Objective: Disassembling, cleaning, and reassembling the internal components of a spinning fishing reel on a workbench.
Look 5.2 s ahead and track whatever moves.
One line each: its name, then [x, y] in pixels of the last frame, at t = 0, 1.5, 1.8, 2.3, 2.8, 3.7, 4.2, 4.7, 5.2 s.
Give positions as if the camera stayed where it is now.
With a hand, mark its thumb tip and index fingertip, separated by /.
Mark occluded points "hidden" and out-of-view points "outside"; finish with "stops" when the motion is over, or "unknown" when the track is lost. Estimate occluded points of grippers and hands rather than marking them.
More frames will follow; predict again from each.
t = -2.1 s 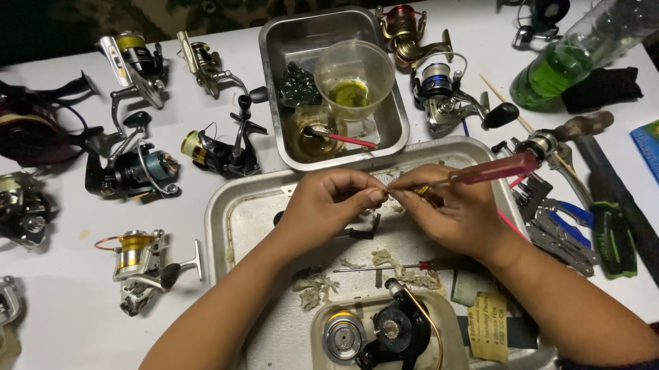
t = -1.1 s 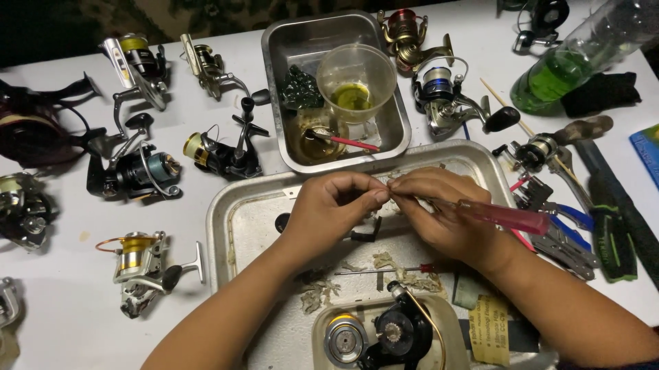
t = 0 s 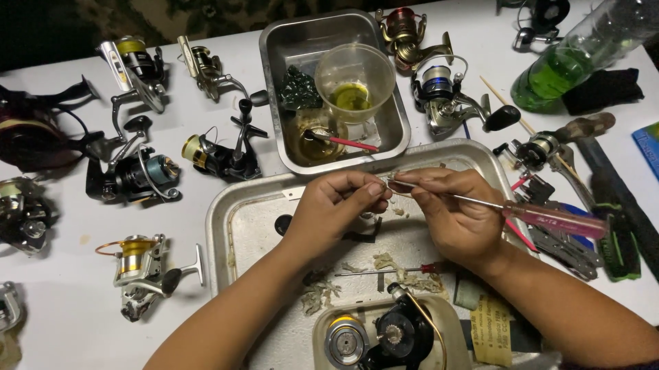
pink-handled screwdriver: [502, 208] [505, 208] [506, 210] [504, 217] [505, 219] [510, 214] [509, 211] [513, 208] [517, 210]
small metal reel part: [388, 182] [388, 192] [389, 192] [388, 193] [389, 195] [389, 195] [390, 195] [392, 199] [395, 199]
left hand: [379, 191]/[385, 188] [382, 196]/[387, 194] [382, 195]/[388, 193] [384, 196]/[388, 194] [385, 197]/[390, 195] [384, 198]/[390, 197] [384, 197]/[390, 196] [386, 202]/[390, 199] [388, 207]/[392, 202]
right hand: [412, 189]/[422, 189] [410, 193]/[425, 195] [408, 193]/[422, 194] [405, 197]/[423, 201] [406, 197]/[422, 200] [418, 199]/[430, 196] [418, 199]/[430, 196] [420, 200]/[434, 198] [422, 200]/[433, 201]

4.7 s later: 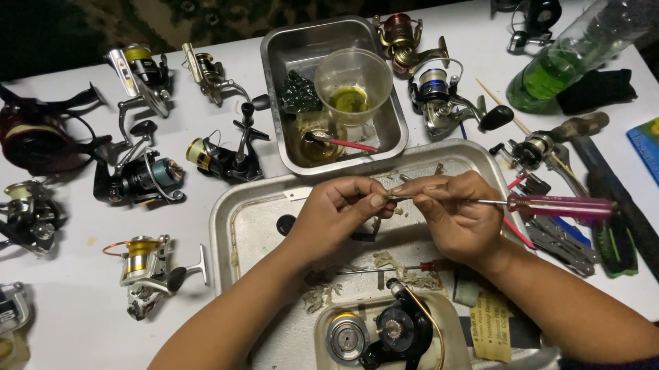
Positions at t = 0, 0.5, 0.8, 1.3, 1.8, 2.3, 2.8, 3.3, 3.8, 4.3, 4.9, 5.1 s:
pink-handled screwdriver: [505, 202] [508, 204] [508, 207] [506, 207] [505, 212] [499, 214] [496, 204] [479, 199] [487, 199] [479, 190] [454, 209] [459, 200]
right hand: [416, 197]/[429, 194] [417, 197]/[428, 197] [418, 196]/[429, 196] [419, 195]/[430, 195] [421, 196]/[432, 194] [415, 197]/[428, 196] [408, 191]/[421, 191] [394, 192]/[405, 191] [398, 192]/[411, 196] [401, 193]/[405, 178] [388, 194]/[385, 193] [391, 195]/[389, 186]

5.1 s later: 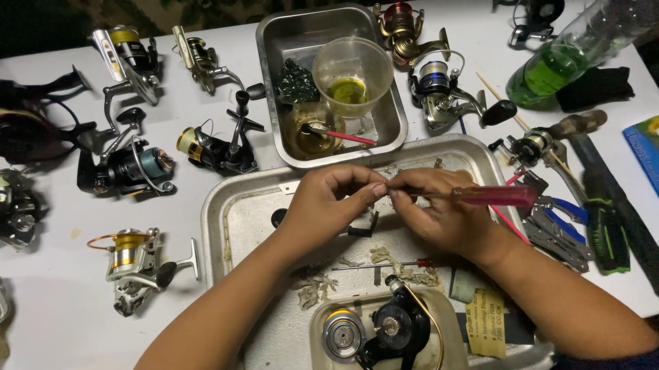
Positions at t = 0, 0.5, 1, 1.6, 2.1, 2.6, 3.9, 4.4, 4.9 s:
pink-handled screwdriver: [461, 195] [462, 191] [464, 200] [494, 184] [494, 213] [491, 223] [499, 225] [497, 225] [486, 230]
small metal reel part: [388, 187] [388, 186] [389, 187] [383, 175] [383, 180] [385, 183] [390, 193] [389, 189] [386, 188]
right hand: [392, 190]/[390, 180] [392, 192]/[394, 188] [390, 194]/[394, 189] [405, 180]/[415, 175] [396, 190]/[415, 193] [394, 193]/[411, 200] [406, 196]/[419, 211] [402, 192]/[417, 209] [393, 195]/[408, 207]

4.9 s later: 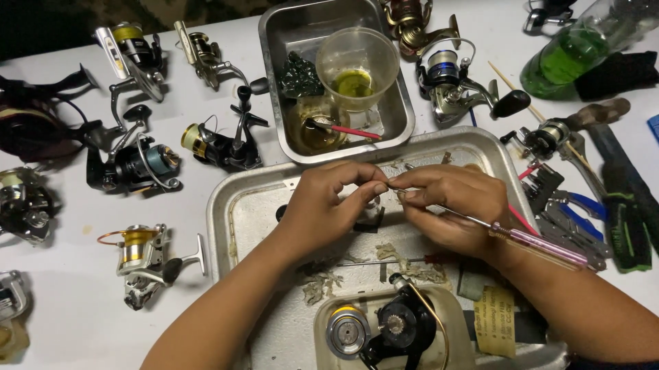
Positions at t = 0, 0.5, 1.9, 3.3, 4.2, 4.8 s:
pink-handled screwdriver: [494, 228] [500, 230] [498, 227] [382, 232] stops
small metal reel part: [389, 185] [391, 186] [388, 186] [349, 147] [366, 170] [381, 173]
left hand: [382, 188]/[386, 180] [383, 188]/[386, 183] [382, 189]/[387, 184] [346, 152]/[350, 145] [362, 167]/[369, 163] [374, 175]/[376, 170]
right hand: [397, 192]/[412, 205] [403, 192]/[416, 207] [401, 190]/[415, 203] [415, 213]/[414, 206] [373, 170]/[370, 170] [381, 177]/[380, 176]

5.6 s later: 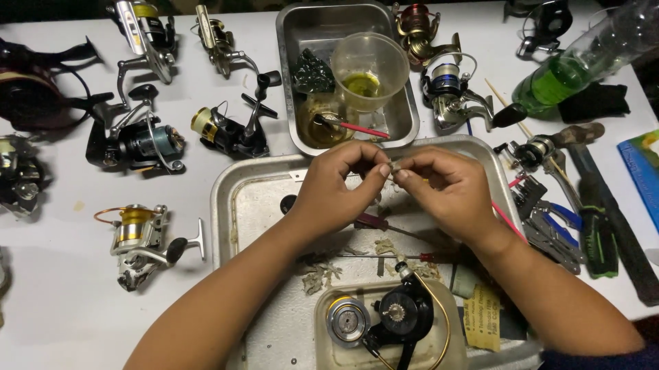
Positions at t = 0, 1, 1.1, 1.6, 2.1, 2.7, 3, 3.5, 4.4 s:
small metal reel part: [393, 168] [411, 169] [409, 171] [398, 185] [403, 173] [395, 170] [392, 169] [398, 170] [403, 174]
left hand: [386, 164]/[387, 166] [386, 179]/[384, 191] [389, 194]/[379, 201] [383, 216]/[384, 205] [394, 177]/[400, 161] [391, 166]/[399, 155] [391, 166]/[396, 153] [395, 170]/[399, 161] [395, 171]/[398, 169]
right hand: [396, 171]/[399, 170] [418, 166]/[412, 173] [426, 168]/[416, 176] [401, 183]/[400, 179] [414, 163]/[409, 181] [417, 166]/[407, 185] [403, 171]/[395, 162] [402, 174]/[407, 143] [407, 171]/[407, 173]

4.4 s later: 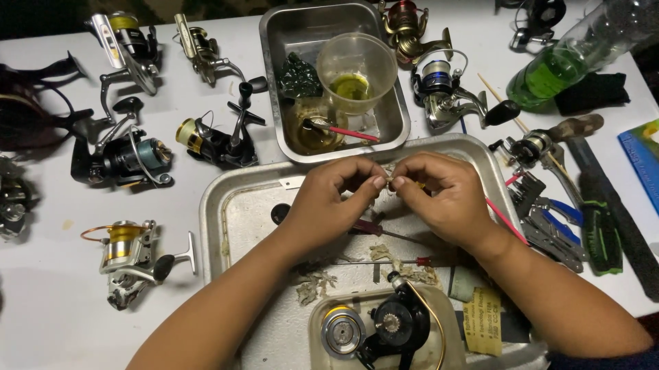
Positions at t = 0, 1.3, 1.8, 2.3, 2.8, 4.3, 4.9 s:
right hand: [394, 175]/[394, 177] [393, 176]/[392, 183] [394, 176]/[387, 182] [393, 178]/[387, 182] [394, 177]/[388, 179] [388, 172]/[385, 172] [406, 164]/[402, 167]

